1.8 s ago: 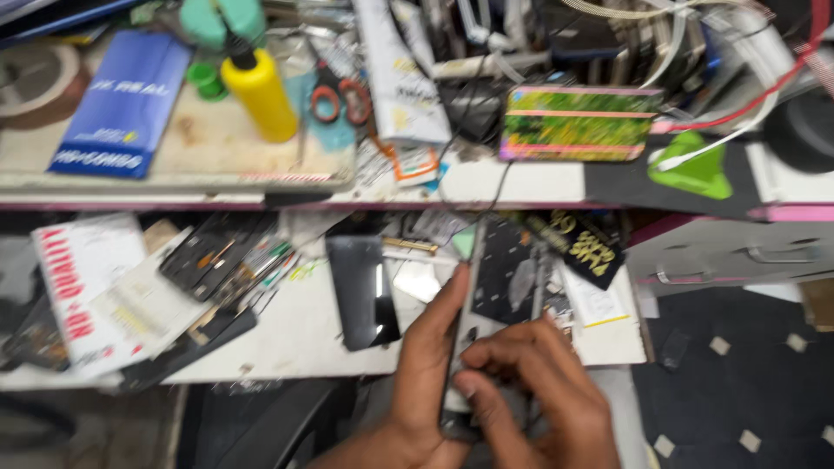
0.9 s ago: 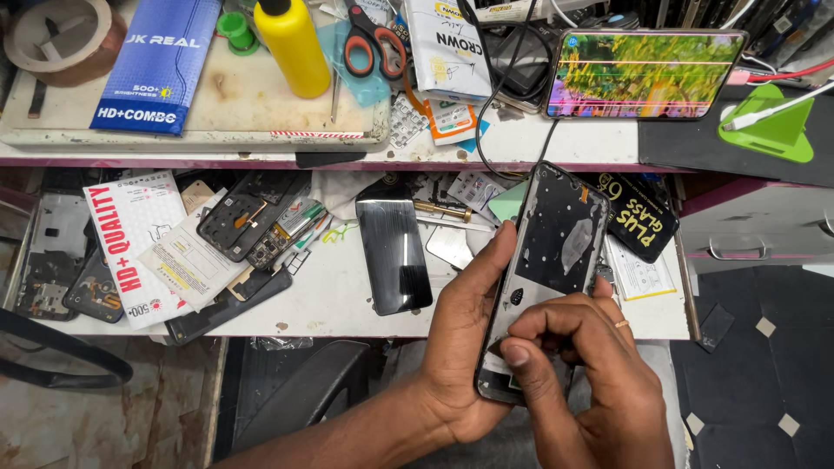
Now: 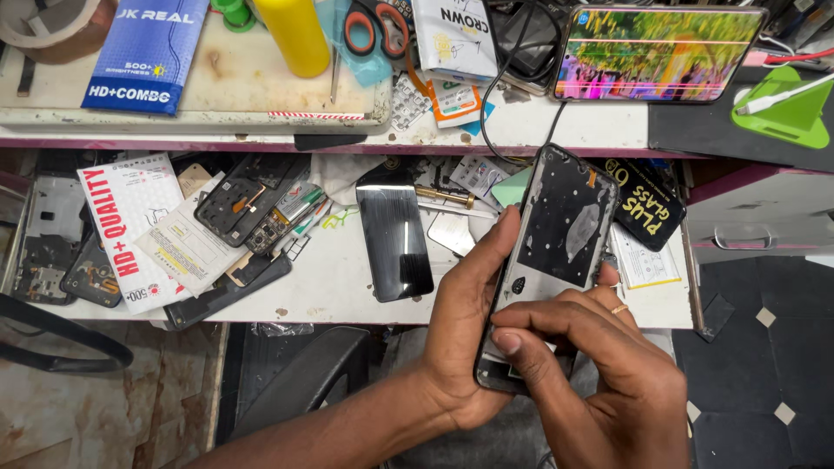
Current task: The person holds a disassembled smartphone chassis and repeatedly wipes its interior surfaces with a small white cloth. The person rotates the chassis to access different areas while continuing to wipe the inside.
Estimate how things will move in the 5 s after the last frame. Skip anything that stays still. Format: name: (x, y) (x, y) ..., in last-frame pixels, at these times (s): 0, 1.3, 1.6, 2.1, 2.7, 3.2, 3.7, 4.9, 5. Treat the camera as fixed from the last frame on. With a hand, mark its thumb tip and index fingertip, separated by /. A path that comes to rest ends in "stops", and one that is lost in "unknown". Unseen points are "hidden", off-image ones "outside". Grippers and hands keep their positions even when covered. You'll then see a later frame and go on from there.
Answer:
right hand: (505, 335)/(505, 321) (514, 329)/(516, 310) (515, 333)/(520, 318) (516, 334)/(520, 316) (513, 337)/(515, 318) (507, 352)/(508, 335) (518, 338)/(520, 323) (506, 340)/(510, 322) (505, 341)/(510, 323)

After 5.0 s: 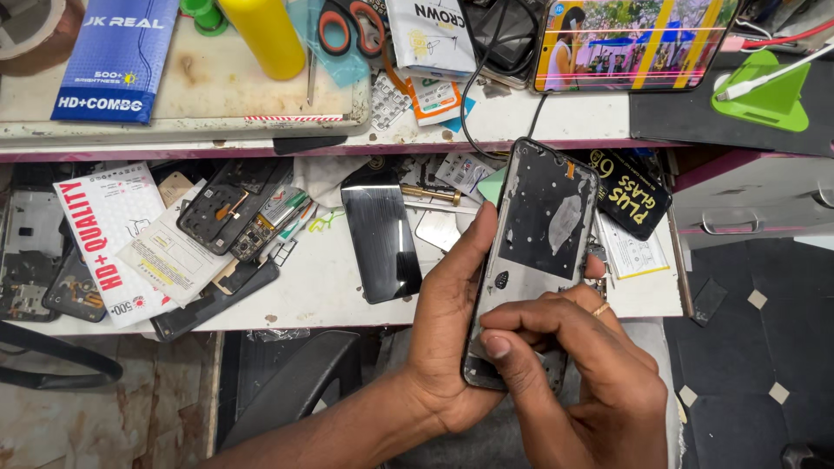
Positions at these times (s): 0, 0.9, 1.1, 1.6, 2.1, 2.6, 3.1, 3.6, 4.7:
black and silver smartphone chassis: (532, 266) (531, 263) (533, 264) (531, 274) (518, 269) (478, 246) (494, 247) (479, 253) (496, 240)
left hand: (480, 208)/(570, 226) (480, 205)/(571, 223) (483, 205)/(567, 218) (480, 219)/(564, 238) (466, 210)/(547, 215) (434, 208)/(487, 209) (437, 204)/(498, 192) (412, 199)/(500, 198) (429, 179)/(524, 178)
right hand: (491, 338)/(495, 321) (490, 333)/(494, 315) (483, 343)/(488, 328) (483, 337)/(493, 326) (542, 320)/(530, 301) (475, 351)/(479, 340) (488, 354)/(497, 359) (517, 360)/(529, 377) (758, 317)/(726, 347)

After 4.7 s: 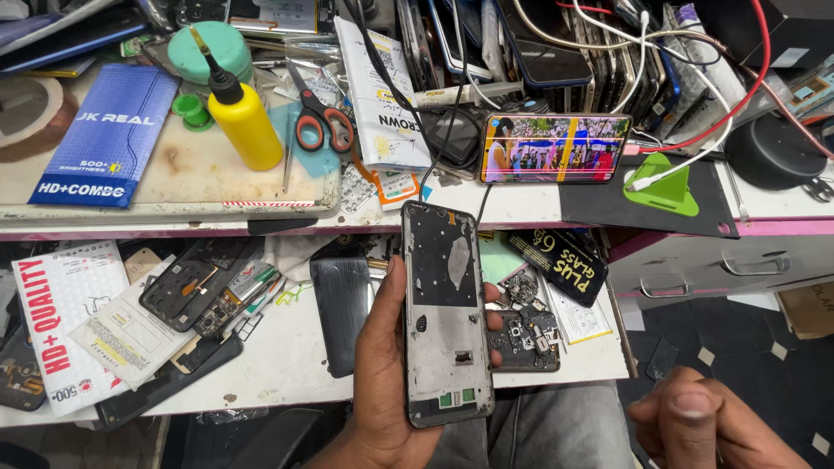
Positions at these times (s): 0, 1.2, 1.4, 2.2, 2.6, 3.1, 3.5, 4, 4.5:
black and silver smartphone chassis: (447, 314) (480, 324) (488, 334) (487, 338) (490, 342) (500, 346) (502, 341) (491, 343) (496, 345)
small thin gray-white cleaning strip: hidden hidden (467, 412) (463, 416) (464, 418) (465, 421) (466, 423) (469, 399) (479, 390)
left hand: (391, 265)/(467, 262) (433, 289)/(503, 286) (448, 302)/(496, 281) (451, 301)/(513, 306) (455, 315)/(508, 312) (464, 378)/(475, 320) (503, 402)/(470, 314) (486, 388)/(457, 299) (490, 414)/(465, 318)
right hand: (666, 373)/(647, 401) (490, 423)/(498, 410) (482, 415)/(499, 392) (470, 424)/(487, 408) (471, 432)/(477, 418) (469, 430)/(472, 414) (474, 415)/(475, 402) (475, 402)/(487, 369) (490, 404)/(507, 378)

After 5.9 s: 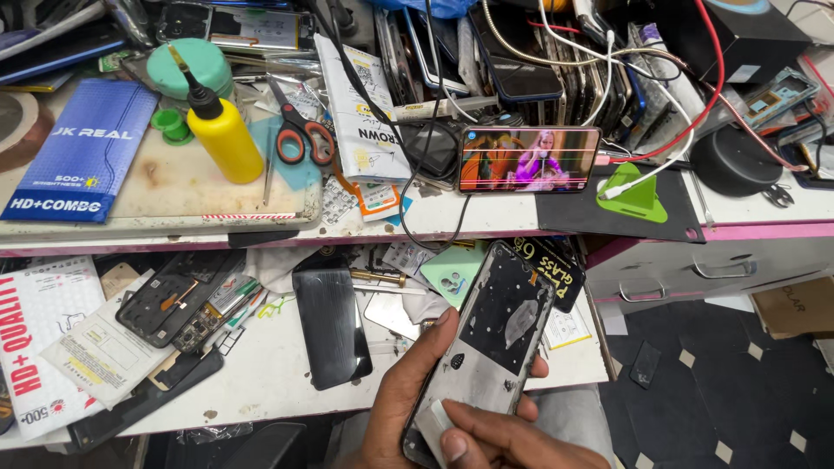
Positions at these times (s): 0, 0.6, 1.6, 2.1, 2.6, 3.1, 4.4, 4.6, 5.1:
black and silver smartphone chassis: (482, 354) (475, 368) (484, 361) (478, 359) (476, 353) (476, 348) (460, 340) (454, 338) (451, 338)
small thin gray-white cleaning strip: (435, 427) (462, 386) (430, 442) (445, 427) (431, 442) (439, 426) (432, 416) hidden hidden
left hand: (456, 422)/(448, 326) (493, 396)/(456, 306) (444, 324)/(517, 341) (431, 321)/(508, 340) (428, 319)/(499, 344) (428, 318)/(501, 342) (432, 304)/(499, 320) (416, 307)/(475, 310) (416, 300)/(487, 305)
right hand: (455, 430)/(462, 411) (490, 403)/(494, 380) (443, 427)/(439, 391) (467, 433)/(473, 415) (453, 444)/(449, 420) (470, 431)/(474, 405) (440, 426)/(442, 406) (426, 430)/(431, 416) (416, 437)/(419, 422)

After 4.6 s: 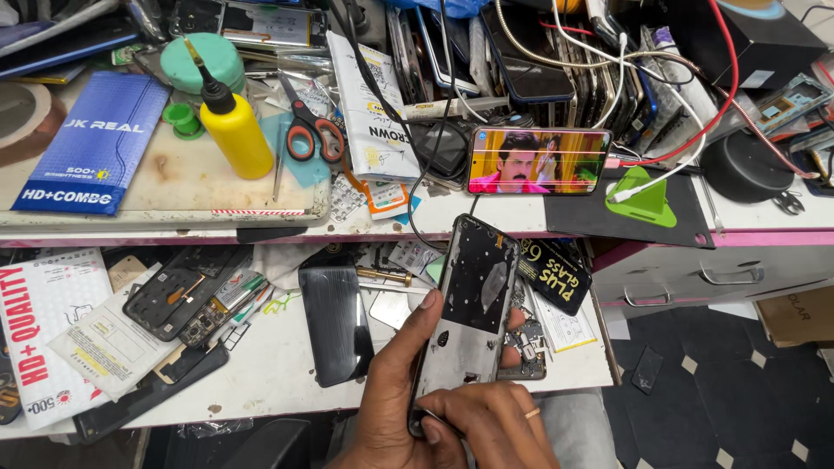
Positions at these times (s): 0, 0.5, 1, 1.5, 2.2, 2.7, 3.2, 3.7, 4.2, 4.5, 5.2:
small thin gray-white cleaning strip: hidden hidden hidden (448, 396) hidden hidden (419, 440) (434, 422) (450, 404) stops
left hand: (427, 297)/(486, 302) (428, 290)/(500, 297) (426, 290)/(499, 302) (425, 293)/(491, 297) (424, 294)/(490, 301) (437, 357)/(429, 286) (401, 306)/(470, 310) (419, 298)/(472, 307) (420, 296)/(478, 305) stops
right hand: (433, 421)/(439, 408) (423, 428)/(428, 413) (436, 408)/(435, 401) (442, 401)/(442, 384) (440, 400)/(438, 383) (417, 406)/(426, 391) (410, 439)/(423, 423) (440, 434)/(421, 411) (439, 413)/(447, 379) (440, 415)/(443, 387) (432, 411)/(440, 382)

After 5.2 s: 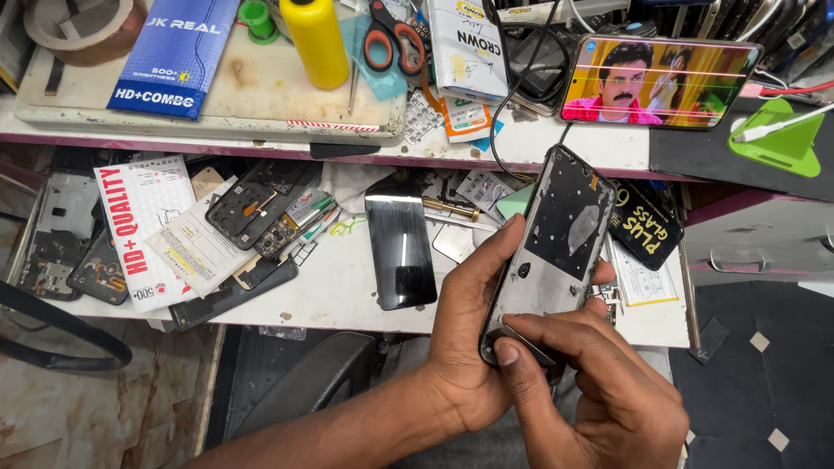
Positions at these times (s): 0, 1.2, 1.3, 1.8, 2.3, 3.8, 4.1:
black and silver smartphone chassis: (547, 261) (558, 273) (558, 271) (557, 267) (545, 289) (537, 285) (588, 329)
left hand: (509, 218)/(582, 237) (522, 231)/(575, 250) (523, 230)/(571, 248) (521, 232)/(570, 251) (539, 297)/(558, 267) (509, 232)/(570, 252) (605, 408)/(587, 261)
right hand: (510, 346)/(522, 317) (521, 360)/(516, 334) (520, 361)/(516, 333) (523, 354)/(523, 335) (501, 397)/(515, 385) (626, 338)/(633, 318) (595, 359)/(612, 319)

